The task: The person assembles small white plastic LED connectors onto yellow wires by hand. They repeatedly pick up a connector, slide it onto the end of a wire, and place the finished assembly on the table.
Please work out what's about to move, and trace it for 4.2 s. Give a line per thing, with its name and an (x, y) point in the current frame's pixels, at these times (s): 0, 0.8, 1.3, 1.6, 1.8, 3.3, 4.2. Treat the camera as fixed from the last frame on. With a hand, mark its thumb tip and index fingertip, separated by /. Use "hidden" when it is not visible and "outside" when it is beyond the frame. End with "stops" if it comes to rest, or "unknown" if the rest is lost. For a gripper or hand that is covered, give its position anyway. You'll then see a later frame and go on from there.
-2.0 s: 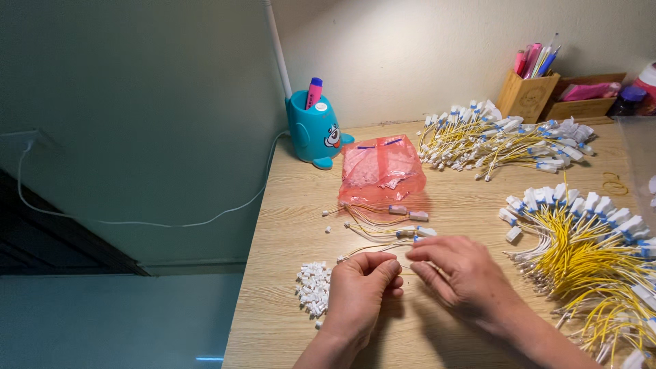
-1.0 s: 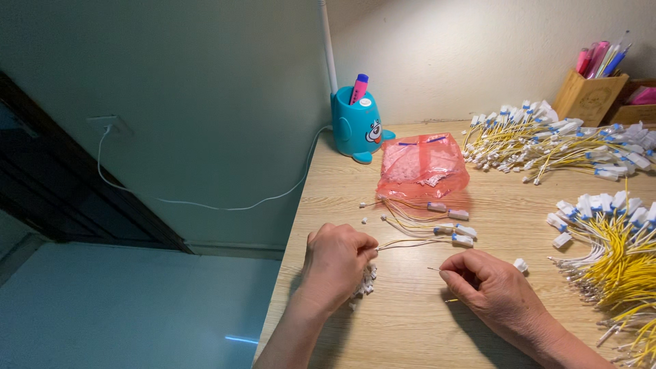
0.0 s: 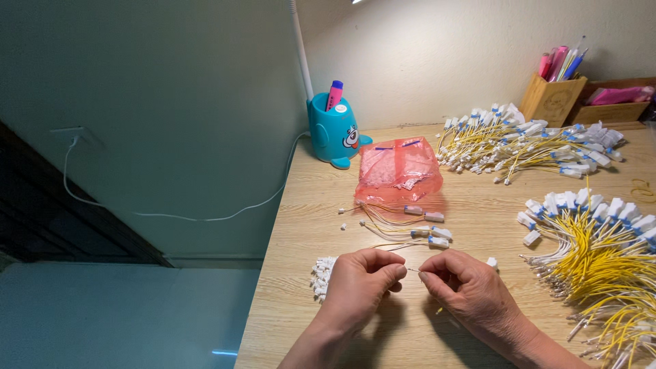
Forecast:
yellow and white wire pair with white-blue plug: (430, 279) (436, 289) (443, 289) (453, 285) stops
small white plastic connector: (404, 268) (403, 262) (409, 265) (409, 268) (408, 268) (412, 274) (415, 279)
left hand: (405, 268)/(404, 263) (402, 263)/(397, 257) (407, 269)/(401, 261) (407, 269)/(404, 263) (406, 268)/(403, 264) (411, 274)/(405, 262) (415, 279)/(408, 263)
right hand: (425, 276)/(423, 278) (429, 270)/(426, 272) (427, 275)/(425, 279) (427, 277)/(428, 281) (428, 276)/(430, 280) (436, 284)/(435, 286) (428, 285)/(431, 288)

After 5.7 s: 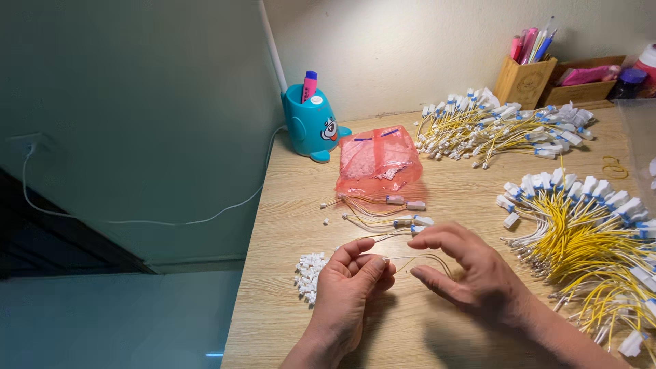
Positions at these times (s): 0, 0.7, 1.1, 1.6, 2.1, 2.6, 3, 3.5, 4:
yellow and white wire pair with white-blue plug: (430, 259) (410, 260) (411, 261) (408, 268) (407, 268) (408, 269) (406, 275) (408, 276) (408, 268)
small white plastic connector: (386, 259) (389, 263) (396, 267) (398, 267) (399, 269) (400, 270) (399, 275) (400, 276) (395, 271)
left hand: (384, 259)/(372, 244) (385, 263)/(373, 251) (390, 266)/(378, 252) (393, 267)/(381, 253) (394, 269)/(383, 253) (396, 270)/(384, 252) (397, 275)/(388, 254) (399, 277)/(388, 255) (394, 273)/(383, 250)
right hand: (416, 274)/(411, 251) (402, 283)/(403, 277) (404, 271)/(408, 271) (408, 265)/(416, 276) (408, 264)/(418, 277) (409, 263)/(421, 279) (411, 269)/(419, 279) (413, 269)/(426, 288) (418, 269)/(423, 287)

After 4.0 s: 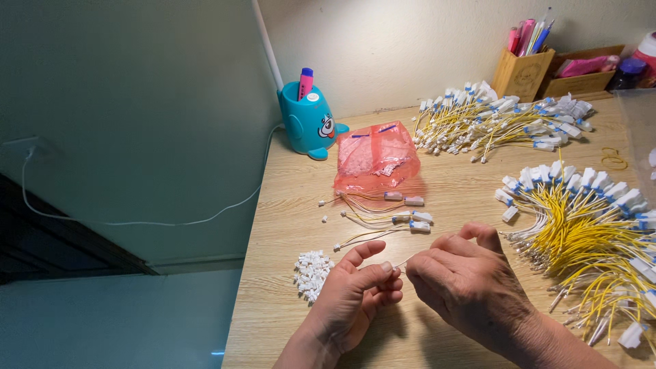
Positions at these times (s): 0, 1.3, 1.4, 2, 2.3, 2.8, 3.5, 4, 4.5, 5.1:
yellow and white wire pair with white-blue plug: (406, 263) (408, 271) stops
small white plastic connector: (394, 268) (401, 273) stops
left hand: (393, 269)/(382, 247) (398, 276)/(389, 251) (398, 276)/(389, 251) (398, 275)/(389, 249) (398, 275)/(388, 249) (401, 275)/(389, 249) (399, 275)/(390, 250) (401, 275)/(390, 250) (404, 278)/(395, 254) (401, 276)/(391, 250)
right hand: (415, 265)/(421, 283) (412, 269)/(417, 280) (412, 268)/(417, 280) (412, 267)/(417, 281) (413, 269)/(419, 279) (414, 270)/(422, 282) (413, 270)/(422, 280) (413, 269)/(424, 282) (412, 273)/(424, 286) (411, 278)/(417, 280)

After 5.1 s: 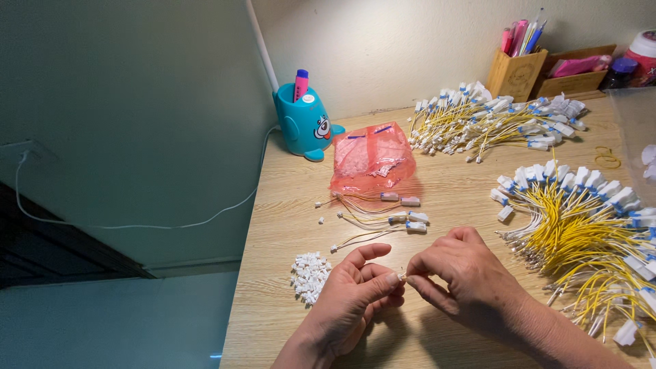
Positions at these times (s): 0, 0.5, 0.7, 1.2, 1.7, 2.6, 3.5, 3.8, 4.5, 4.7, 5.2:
yellow and white wire pair with white-blue plug: (408, 276) (407, 281) (405, 281) (412, 272) (407, 256) (410, 241) (411, 238) (409, 237) (415, 236) (412, 235) (374, 224)
small white plastic connector: (401, 277) (402, 281) (400, 281) (402, 273) (366, 258) (358, 255) (358, 254) (357, 252) (364, 252) (361, 250) (327, 224)
left hand: (398, 277)/(388, 250) (400, 278)/(391, 254) (400, 280)/(392, 254) (398, 274)/(388, 245) (365, 256)/(358, 228) (355, 256)/(344, 226) (354, 254)/(344, 228) (354, 253)/(341, 228) (360, 252)/(344, 228) (358, 250)/(343, 228) (329, 231)/(319, 215)
right hand: (408, 278)/(414, 280) (407, 280)/(413, 283) (406, 279)/(413, 284) (409, 279)/(414, 272) (430, 273)/(424, 278) (465, 224)/(450, 227) (471, 220)/(455, 223) (467, 224)/(450, 221) (462, 216)/(453, 220) (464, 218)/(453, 219) (416, 208)/(413, 206)

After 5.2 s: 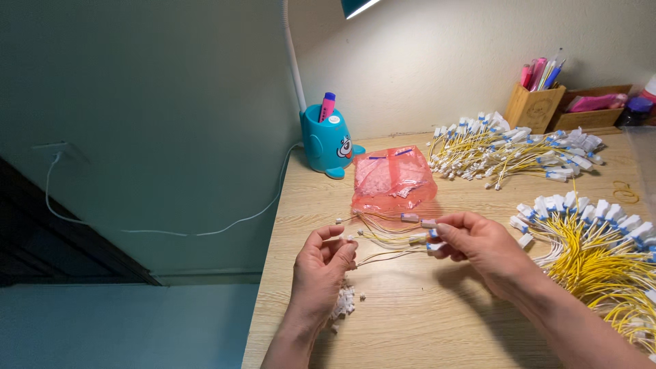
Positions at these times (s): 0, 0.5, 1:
left hand: (354, 246)/(344, 230) (341, 249)/(334, 232) (350, 254)/(347, 237)
right hand: (439, 229)/(435, 227) (467, 207)/(463, 202) (527, 246)/(516, 235)

